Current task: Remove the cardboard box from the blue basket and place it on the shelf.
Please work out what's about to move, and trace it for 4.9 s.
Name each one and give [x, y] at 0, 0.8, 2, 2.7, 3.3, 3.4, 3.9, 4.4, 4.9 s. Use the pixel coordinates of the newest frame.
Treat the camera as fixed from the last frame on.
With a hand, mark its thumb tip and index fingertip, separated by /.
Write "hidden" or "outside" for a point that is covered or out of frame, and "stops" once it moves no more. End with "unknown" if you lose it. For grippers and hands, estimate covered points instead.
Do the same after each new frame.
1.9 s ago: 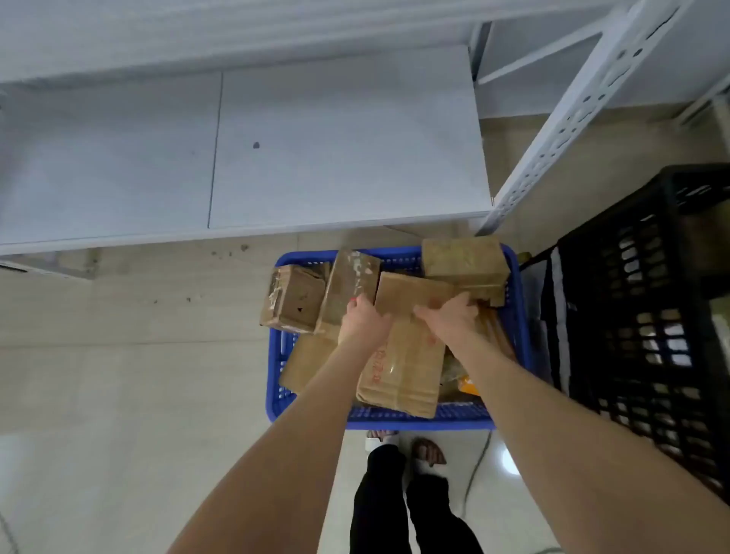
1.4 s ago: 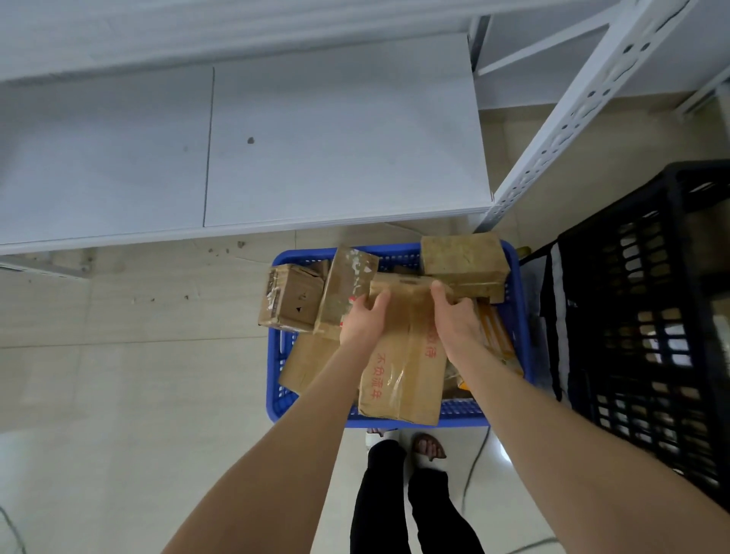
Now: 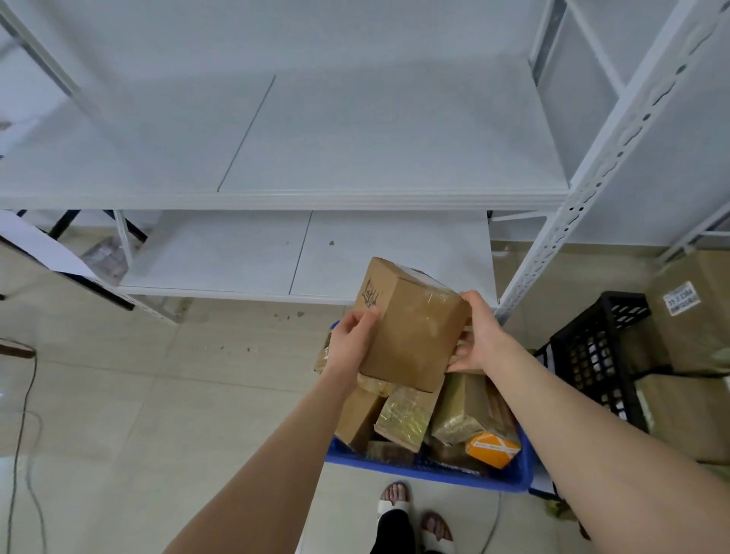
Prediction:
large brown cardboard box with 010 label: [408, 324] [388, 289] [331, 288] [240, 290] [203, 283] [199, 280] [196, 250] [202, 238] [200, 244]
left hand: [375, 309]/[378, 321] [361, 307]/[348, 302] [269, 305]/[262, 283] [146, 304]/[151, 281] [126, 279]/[130, 264] [122, 275]/[127, 259] [135, 248]/[133, 244] [151, 265]/[148, 253] [152, 276]/[148, 264]
right hand: [453, 296]/[445, 319] [409, 325]/[416, 313] [315, 348]/[338, 325] [184, 336]/[211, 318] [156, 298]/[176, 286] [151, 294]/[172, 283] [159, 275]/[173, 265] [180, 278]/[186, 267] [171, 281]/[189, 271]

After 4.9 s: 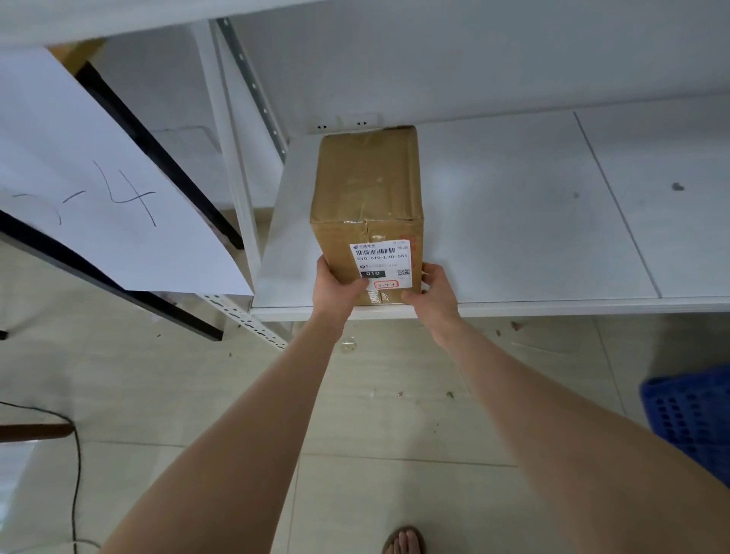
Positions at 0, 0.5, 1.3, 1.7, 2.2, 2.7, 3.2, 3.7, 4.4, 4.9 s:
large brown cardboard box with 010 label: [368, 217] [371, 214] [366, 194] [363, 192] [362, 213] stops
left hand: [367, 282]/[342, 258] [336, 235]/[338, 167] [338, 218]/[334, 156] [346, 223]/[334, 156] [500, 221]/[517, 136] outside unknown
right hand: [399, 290]/[420, 266] [419, 246]/[389, 166] [392, 216]/[374, 155] [391, 227]/[372, 152] [604, 256]/[604, 155] outside unknown

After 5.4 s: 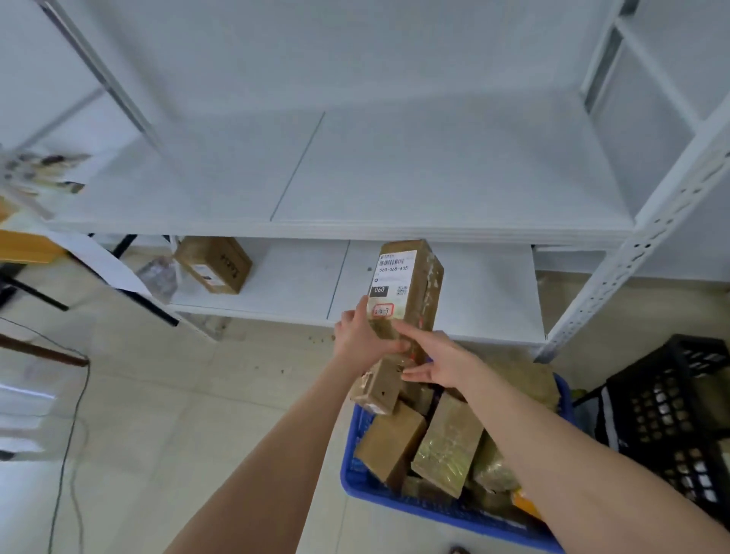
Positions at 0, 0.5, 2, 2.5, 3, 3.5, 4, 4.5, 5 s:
narrow taped cardboard box with 060 label: [405, 295] [343, 266] [219, 135] outside hidden outside outside outside outside
left hand: [408, 344]/[365, 295] [296, 300]/[303, 288] [135, 54]/outside unknown
right hand: [386, 322]/[400, 332] [336, 316]/[339, 313] [202, 200]/[244, 166] outside outside outside outside outside outside

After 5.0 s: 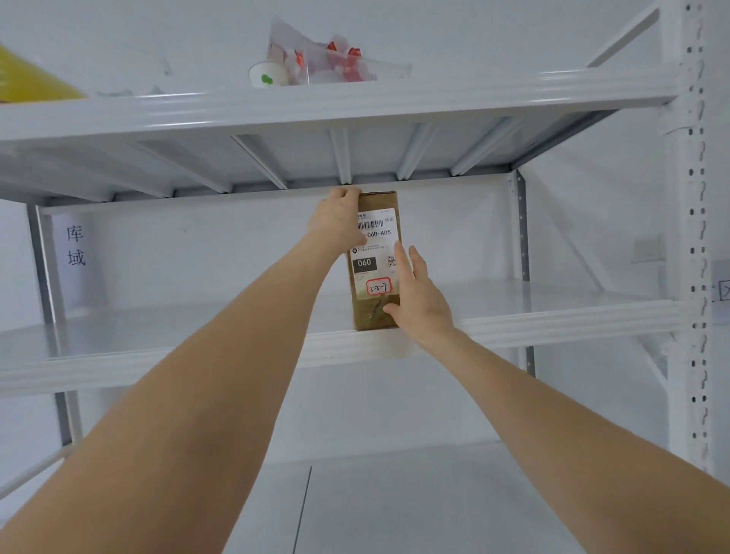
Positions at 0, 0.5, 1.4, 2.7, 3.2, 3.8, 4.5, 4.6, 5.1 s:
narrow taped cardboard box with 060 label: [375, 260] [372, 261] [369, 262] [454, 359] stops
left hand: [362, 239]/[356, 189] [364, 238]/[356, 191] [360, 242]/[356, 202] outside/[440, 506] outside outside outside outside outside
right hand: [390, 304]/[398, 243] [389, 300]/[373, 254] [385, 294]/[373, 257] outside/[474, 528] outside outside outside outside outside

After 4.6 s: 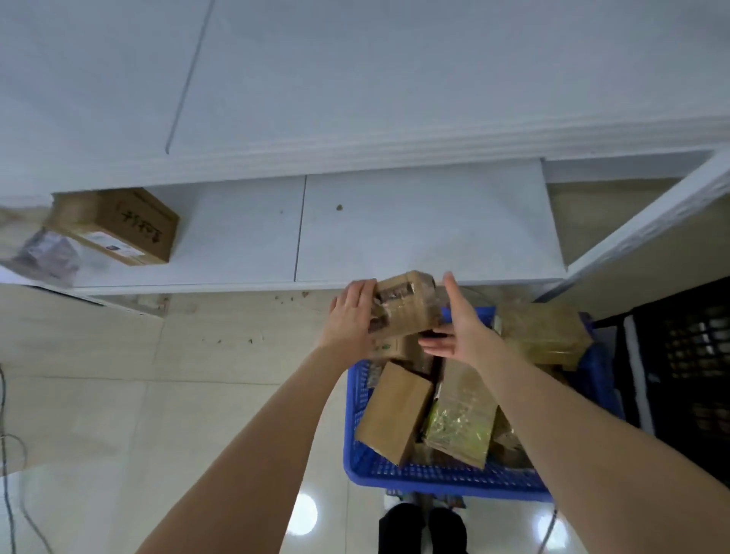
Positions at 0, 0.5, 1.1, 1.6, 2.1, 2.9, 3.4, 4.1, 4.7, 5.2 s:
small worn cardboard box with 060 label: [405, 305] [433, 263] [451, 210] outside hidden hidden hidden hidden hidden hidden
left hand: [379, 336]/[372, 277] [373, 247]/[328, 179] [329, 80]/[340, 181] outside/[342, 52] unknown
right hand: [441, 273]/[431, 309] [470, 238]/[474, 243] [502, 127]/[464, 141] [462, 35]/[437, 105] unknown

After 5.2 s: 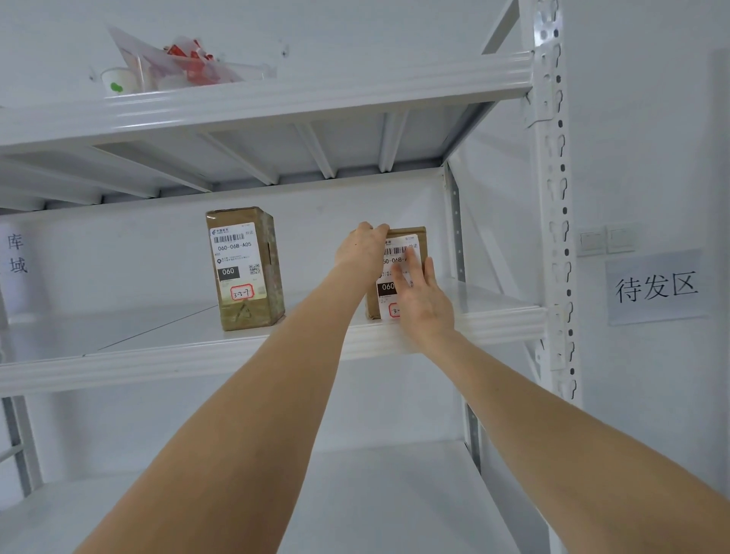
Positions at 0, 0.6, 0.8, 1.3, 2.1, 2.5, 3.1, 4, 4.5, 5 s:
left hand: [366, 255]/[381, 231] [370, 257]/[382, 223] [365, 261]/[369, 219] [328, 464]/[342, 429] outside outside outside outside outside outside
right hand: [408, 300]/[397, 255] [406, 301]/[393, 261] [392, 296]/[390, 261] [362, 480]/[353, 437] outside outside outside outside outside outside

